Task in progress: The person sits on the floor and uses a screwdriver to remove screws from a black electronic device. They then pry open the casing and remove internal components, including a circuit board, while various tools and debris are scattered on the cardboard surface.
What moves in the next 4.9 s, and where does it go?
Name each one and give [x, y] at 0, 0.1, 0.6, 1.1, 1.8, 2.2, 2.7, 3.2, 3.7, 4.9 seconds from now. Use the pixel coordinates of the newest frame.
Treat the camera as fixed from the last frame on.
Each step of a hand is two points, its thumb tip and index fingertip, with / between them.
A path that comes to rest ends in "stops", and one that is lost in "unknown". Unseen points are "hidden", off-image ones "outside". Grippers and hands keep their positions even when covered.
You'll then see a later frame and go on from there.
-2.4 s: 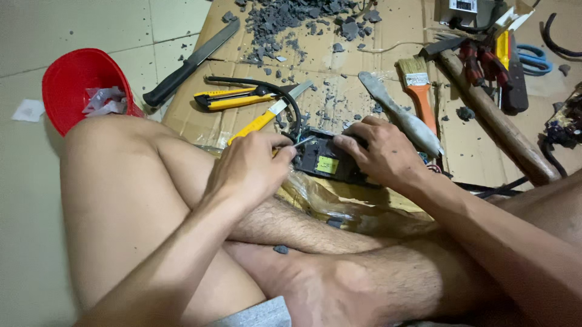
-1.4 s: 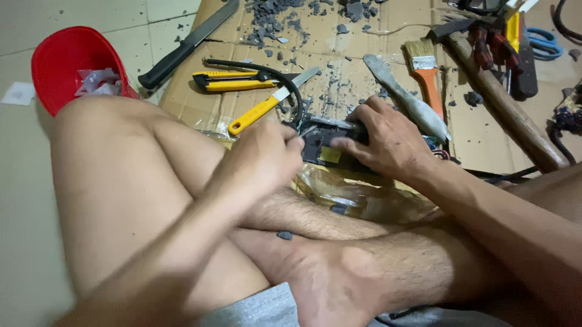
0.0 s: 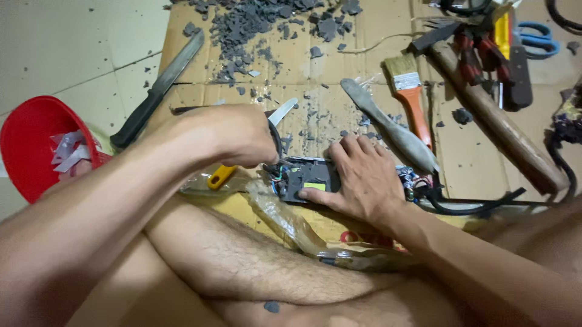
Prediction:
amber-handled screwdriver: hidden hidden hidden hidden hidden [294, 178] [296, 180] [297, 181] [299, 182] [284, 172]
left hand: [261, 158]/[250, 161] [258, 155]/[248, 160] [258, 149]/[247, 162] [278, 146]/[268, 148] [276, 198]/[269, 207] [297, 185]/[293, 209] [279, 167]/[264, 166] [290, 166]/[291, 177] [312, 191]/[315, 208] [280, 180]/[268, 189]
right hand: [302, 196]/[335, 160] [301, 197]/[337, 161] [302, 196]/[335, 161] [298, 192]/[334, 161] [301, 193]/[335, 160] [304, 177]/[337, 159] [300, 178]/[337, 160] [305, 182]/[337, 158] [312, 167]/[337, 160] [319, 155]/[337, 158]

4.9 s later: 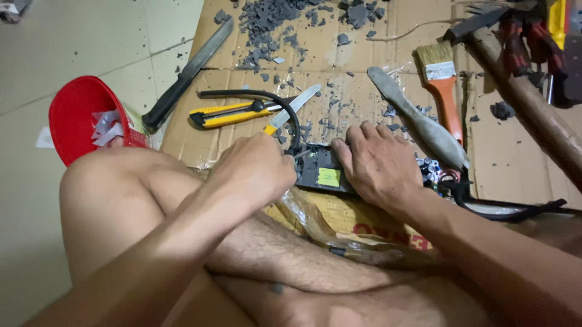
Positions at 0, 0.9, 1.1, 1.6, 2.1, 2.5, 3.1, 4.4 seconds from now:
left hand: [291, 163]/[279, 172] [269, 160]/[267, 166] [273, 158]/[268, 160] [300, 181]/[299, 173] [295, 174]/[287, 165] [297, 176]/[288, 170] [278, 150]/[278, 153] [284, 177]/[274, 177]
right hand: [335, 143]/[354, 148] [337, 127]/[349, 141] [336, 128]/[350, 141] [337, 124]/[347, 132] [336, 123]/[348, 139] [337, 121]/[347, 137] [334, 128]/[347, 136] [336, 127]/[351, 141]

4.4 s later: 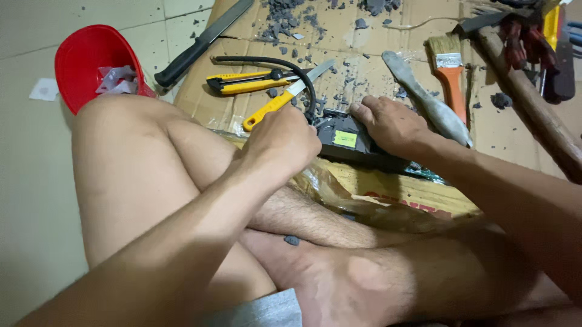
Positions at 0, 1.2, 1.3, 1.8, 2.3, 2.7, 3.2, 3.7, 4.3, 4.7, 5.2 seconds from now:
left hand: [312, 129]/[297, 134] [312, 103]/[304, 102] [310, 97]/[304, 105] [335, 131]/[334, 141] [297, 104]/[296, 113] [304, 104]/[299, 104] [329, 133]/[328, 143] [305, 109]/[303, 123] [294, 115]/[289, 117] [299, 111]/[287, 114] [322, 100]/[313, 111]
right hand: [354, 99]/[363, 117] [351, 113]/[364, 123] [353, 113]/[365, 124] [353, 107]/[363, 121] [353, 110]/[363, 124] [350, 107]/[363, 123] [350, 111]/[363, 124] [353, 109]/[362, 124] [352, 107]/[364, 126] [350, 108]/[363, 125] [350, 111]/[361, 125]

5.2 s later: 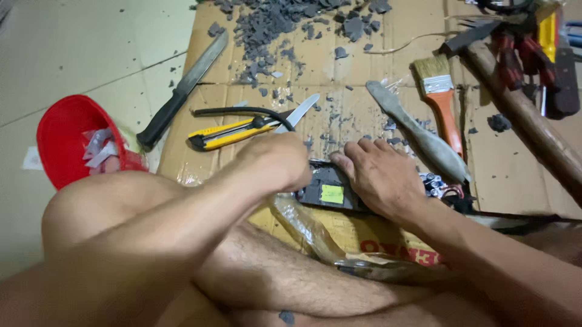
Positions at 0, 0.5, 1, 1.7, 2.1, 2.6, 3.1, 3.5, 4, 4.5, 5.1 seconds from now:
left hand: [303, 157]/[296, 162] [306, 202]/[310, 210] [285, 181]/[279, 188] [302, 193]/[295, 188] [294, 177]/[288, 163] [308, 190]/[309, 187] [284, 182]/[281, 187] [301, 182]/[302, 184] [282, 184]/[286, 189] [298, 169]/[300, 171] [284, 171]/[298, 172]
right hand: [335, 158]/[350, 165] [339, 154]/[352, 163] [336, 155]/[351, 164] [336, 156]/[352, 164] [339, 158]/[352, 166] [340, 157]/[353, 163] [339, 158]/[353, 165] [337, 151]/[352, 165] [337, 149]/[351, 165] [335, 147]/[348, 167] [334, 144]/[348, 160]

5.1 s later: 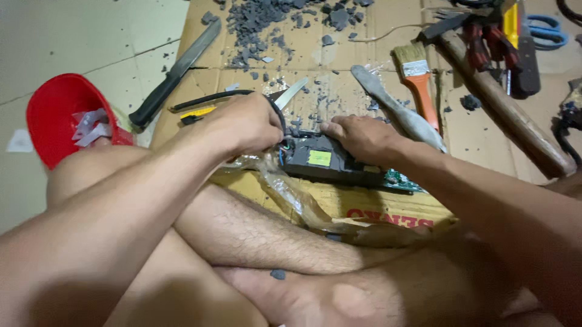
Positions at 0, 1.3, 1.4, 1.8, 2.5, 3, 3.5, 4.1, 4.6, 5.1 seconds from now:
black potted power supply with circuit board: [338, 163] [344, 154] [345, 148] [367, 158] [374, 167] [393, 163] [343, 172] [348, 168] stops
amber-handled screwdriver: hidden [189, 163] [216, 166] stops
yellow and red screwdriver: [510, 31] [510, 31] [510, 31] [510, 31] [508, 33] outside [245, 134] [244, 125] [257, 120] [294, 118]
left hand: [274, 137]/[287, 142] [246, 161]/[254, 154] [272, 146]/[281, 128] [306, 169]/[311, 148] [322, 181]/[317, 159] [393, 127]/[382, 133] [293, 139]/[288, 175] [277, 124]/[272, 126] [289, 122]/[284, 125] [315, 121]/[306, 133]
right hand: [321, 121]/[334, 138] [334, 143]/[341, 137] [339, 132]/[352, 132] [382, 107]/[381, 115] [499, 94]/[521, 96] [547, 54]/[538, 58] [331, 170]/[327, 174] [343, 189]/[343, 152] [341, 188]/[341, 150] [343, 189]/[335, 151]

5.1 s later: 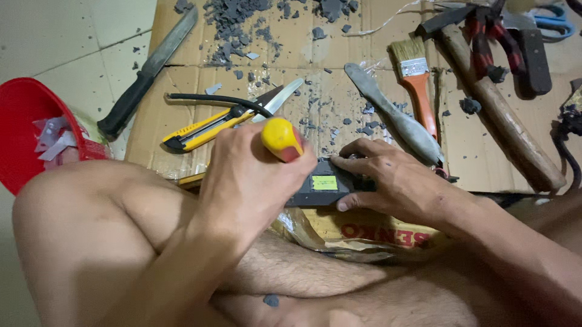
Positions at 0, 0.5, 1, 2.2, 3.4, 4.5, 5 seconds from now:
yellow and red screwdriver: [286, 143] [259, 135] [274, 200] [249, 226] [247, 218] [248, 240] [245, 253]
left hand: [309, 145]/[298, 157] [284, 145]/[284, 161] [304, 193]/[296, 181] [266, 205]/[264, 184] [253, 207]/[244, 209] [261, 223]/[248, 231] [254, 215]/[260, 222]

